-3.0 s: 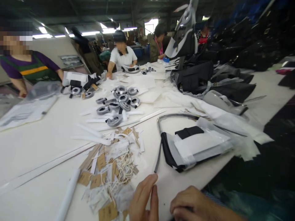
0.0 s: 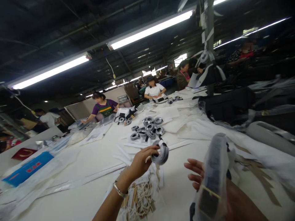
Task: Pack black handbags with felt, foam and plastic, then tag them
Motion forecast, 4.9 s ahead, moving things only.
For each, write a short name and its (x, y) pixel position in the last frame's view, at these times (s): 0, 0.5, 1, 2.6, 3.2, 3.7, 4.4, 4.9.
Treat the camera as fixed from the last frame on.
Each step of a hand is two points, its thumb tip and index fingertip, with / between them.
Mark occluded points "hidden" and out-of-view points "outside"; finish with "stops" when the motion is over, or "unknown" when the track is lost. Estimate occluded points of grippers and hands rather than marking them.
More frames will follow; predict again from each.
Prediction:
black handbag with plastic-wrapped handle: (212, 187) (225, 217) outside outside outside outside outside outside
coiled strap in plastic wrap: (160, 153) (208, 176) (201, 177) (188, 180) (191, 180) (194, 180) (197, 180) (198, 180)
brown and white paper strip: hidden hidden hidden (255, 171) (233, 192) (224, 189) (204, 178) (233, 196)
left hand: (151, 159)/(159, 154) (183, 162)/(188, 157) (248, 188)/(217, 171) (201, 177)/(199, 179) (215, 183)/(212, 183) (218, 191)/(206, 204) (213, 185)/(172, 144) (218, 192)/(210, 180)
right hand: (208, 166)/(192, 163) (217, 176)/(206, 169) (260, 205)/(230, 188) (262, 177)/(264, 181) (260, 208)/(256, 217) (222, 204)/(206, 196) (220, 189)/(207, 190) (239, 186)/(222, 186)

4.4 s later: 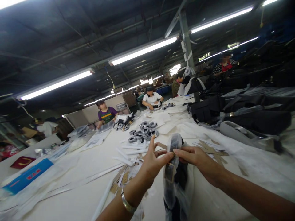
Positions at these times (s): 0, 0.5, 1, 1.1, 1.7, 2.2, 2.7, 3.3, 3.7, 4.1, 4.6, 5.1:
black handbag with plastic-wrapped handle: (177, 179) (177, 180) (177, 181) (177, 181) (180, 183) (181, 184) (184, 182) (186, 179) (182, 179) (182, 170) (181, 169) (180, 168)
coiled strap in plastic wrap: (173, 160) (172, 159) (173, 160) (173, 160) hidden hidden hidden hidden (178, 156) (176, 154) (174, 153) (173, 152)
brown and white paper strip: (168, 149) (182, 156) (180, 157) (179, 157) (173, 154) (172, 155) (173, 154) (175, 155) (172, 156) (168, 158) stops
left hand: (173, 152)/(155, 136) (173, 153)/(172, 151) (174, 156)/(172, 153) (174, 156)/(172, 150) (172, 156)/(168, 146) (167, 153)/(165, 139) (172, 158)/(173, 146) (174, 168)/(177, 153) (177, 157)/(171, 150) (172, 152)/(169, 151) unknown
right hand: (173, 151)/(171, 157) (186, 152)/(179, 154) (182, 158)/(175, 160) (180, 158)/(172, 159) (176, 155)/(172, 155) (174, 157)/(175, 161) (176, 154)/(176, 160) (180, 152)/(176, 158) (178, 156)/(175, 156) (250, 123)/(250, 125) (264, 125)/(264, 130) (284, 140)/(285, 145)

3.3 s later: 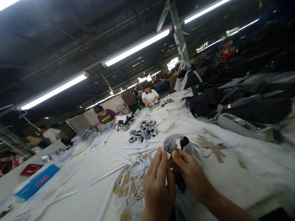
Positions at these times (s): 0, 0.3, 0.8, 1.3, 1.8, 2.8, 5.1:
black handbag with plastic-wrapped handle: (180, 178) (177, 178) (178, 169) (177, 168) (176, 167) (178, 182) (175, 180)
brown and white paper strip: (168, 155) (165, 156) (161, 158) (160, 158) (160, 158) (174, 154) (175, 153)
left hand: (165, 169)/(167, 153) (168, 158)/(164, 149) (164, 152)/(162, 150) unknown
right hand: (169, 153)/(167, 159) (168, 157)/(167, 156) (245, 115)/(246, 117) (261, 115)/(260, 120) (281, 129)/(283, 134) (170, 158)/(182, 165) (187, 169)/(184, 160)

